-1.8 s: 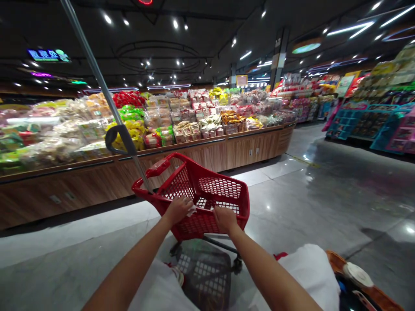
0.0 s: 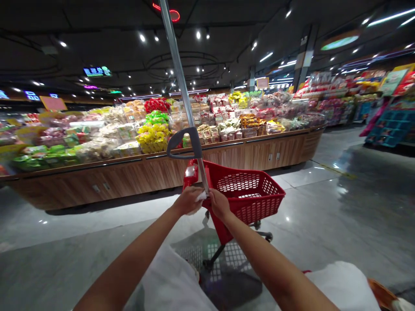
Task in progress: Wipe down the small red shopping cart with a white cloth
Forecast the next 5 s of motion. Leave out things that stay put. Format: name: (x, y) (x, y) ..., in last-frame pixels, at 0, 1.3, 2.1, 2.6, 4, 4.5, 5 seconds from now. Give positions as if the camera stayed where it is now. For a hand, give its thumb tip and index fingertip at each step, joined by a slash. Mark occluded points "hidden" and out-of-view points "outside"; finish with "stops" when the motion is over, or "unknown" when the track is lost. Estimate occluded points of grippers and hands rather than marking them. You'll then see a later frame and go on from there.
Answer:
small red shopping cart: (235, 197) (244, 190) (248, 185) (244, 185) (234, 186) stops
white cloth: (201, 197) (217, 178) (233, 177) (231, 176) hidden (208, 184) (220, 197)
left hand: (201, 198)/(205, 193) (216, 176)/(217, 175) (237, 183)/(242, 179) (236, 181)/(241, 176) unknown
right hand: (209, 191)/(204, 190) (241, 195)/(241, 182) (246, 194)/(250, 195) (249, 189)/(252, 193) (246, 186)/(248, 191) (251, 185)/(250, 187) (239, 182)/(237, 183)

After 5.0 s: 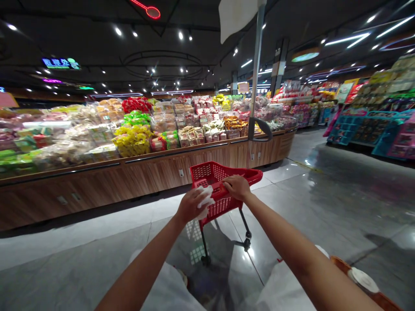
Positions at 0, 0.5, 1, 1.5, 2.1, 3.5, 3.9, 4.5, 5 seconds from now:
small red shopping cart: (218, 188) (215, 191) (212, 193) (210, 195) (208, 196) (205, 195) stops
white cloth: (205, 199) (212, 201) (215, 200) (206, 200) (217, 204) (226, 201) (228, 197) (220, 200) (212, 202)
left hand: (209, 203)/(211, 194) (215, 199)/(215, 200) (213, 199)/(216, 200) (203, 194)/(205, 199) (214, 200)/(218, 200) (227, 194)/(230, 191) (223, 194)/(229, 191) (221, 194)/(224, 193) (214, 192)/(217, 193)
right hand: (223, 183)/(221, 184) (234, 185)/(228, 184) (239, 186)/(232, 186) (238, 188)/(231, 188) (224, 209)/(228, 212) (236, 191)/(239, 197) stops

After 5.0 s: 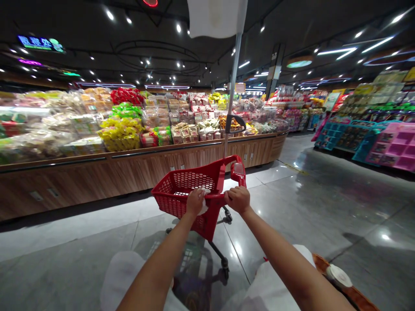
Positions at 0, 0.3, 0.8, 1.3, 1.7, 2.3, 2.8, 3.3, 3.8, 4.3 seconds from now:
small red shopping cart: (195, 195) (194, 196) (194, 194) (198, 198) (203, 200) stops
white cloth: (203, 200) (223, 196) (203, 200) (190, 203) (206, 207) (209, 208) (190, 211) (182, 213) (207, 208) (206, 211)
left hand: (205, 190)/(208, 192) (224, 192)/(225, 191) (206, 191)/(208, 191) (192, 201)/(197, 197) (210, 206)/(210, 202) (210, 208)/(212, 202) (192, 210)/(194, 205) (182, 213)/(185, 208) (209, 207)/(208, 201) (206, 207)/(203, 206)
right hand: (226, 190)/(229, 197) (226, 190)/(229, 196) (226, 188)/(229, 194) (240, 187)/(242, 192) (220, 200)/(221, 203) (217, 204)/(220, 204) (211, 203)/(215, 204) (214, 201)/(216, 201) stops

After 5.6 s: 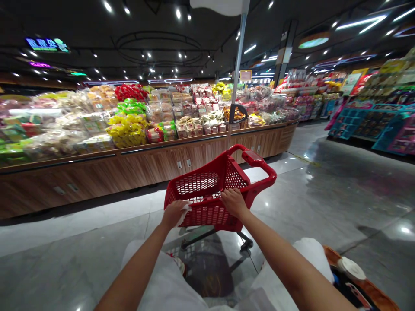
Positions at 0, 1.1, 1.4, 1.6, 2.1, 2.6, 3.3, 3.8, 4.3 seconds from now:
small red shopping cart: (209, 194) (223, 185) (228, 183) (231, 183) (233, 182) (229, 181) (221, 183) (213, 185) (207, 188)
white cloth: (184, 213) (203, 212) (214, 214) (215, 213) (219, 211) (217, 217) (207, 212) (206, 220) (209, 224)
left hand: (184, 209)/(189, 204) (203, 214)/(209, 210) (216, 217)/(219, 211) (216, 215)/(220, 210) (219, 214)/(224, 210) (217, 217)/(221, 212) (209, 219)/(213, 212) (206, 222)/(207, 216) (208, 222)/(206, 220)
right hand: (221, 197)/(223, 199) (217, 212)/(218, 217) (223, 215)/(224, 215) (230, 217)/(232, 218) (235, 220)/(234, 217) (229, 224)/(228, 220) (232, 221)/(231, 217) (228, 222)/(226, 217) (197, 187)/(201, 191)

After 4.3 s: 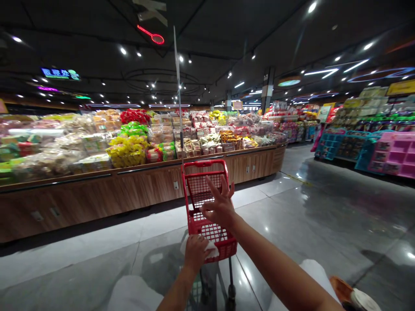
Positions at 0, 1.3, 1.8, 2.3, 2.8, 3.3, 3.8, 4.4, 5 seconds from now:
small red shopping cart: (209, 209) (208, 210) (208, 205) (211, 204) (212, 205) (213, 206) (217, 204) (215, 209) (210, 212)
white cloth: (211, 251) (212, 250) (211, 239) (215, 240) (218, 240) (211, 237) (212, 221) (219, 224) (222, 230)
right hand: (202, 207)/(206, 211) (220, 236)/(222, 242) (217, 229)/(219, 236) (229, 225)/(229, 230) (231, 227)/(231, 236) (237, 223)/(237, 230) (231, 236)/(229, 241) (229, 230)/(228, 231) (230, 229)/(230, 231)

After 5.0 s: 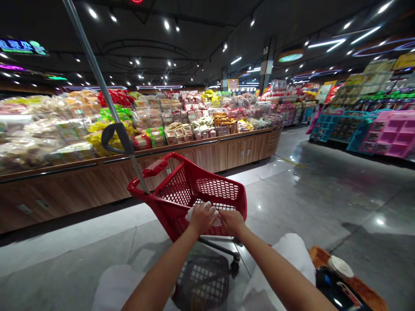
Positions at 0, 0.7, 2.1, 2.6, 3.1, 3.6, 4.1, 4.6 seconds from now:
small red shopping cart: (200, 199) (195, 199) (194, 203) (201, 201) (211, 192) (216, 190) (216, 186) (216, 185)
white cloth: (211, 215) hidden (195, 210) (141, 189) (175, 192) (184, 176) (200, 181) (203, 182)
right hand: (219, 215)/(219, 216) (217, 213)/(218, 214) (217, 213)/(217, 216) (229, 200)/(225, 196) (189, 187)/(189, 185) (218, 189)/(220, 193) (204, 195)/(207, 181) (210, 193)/(212, 193)

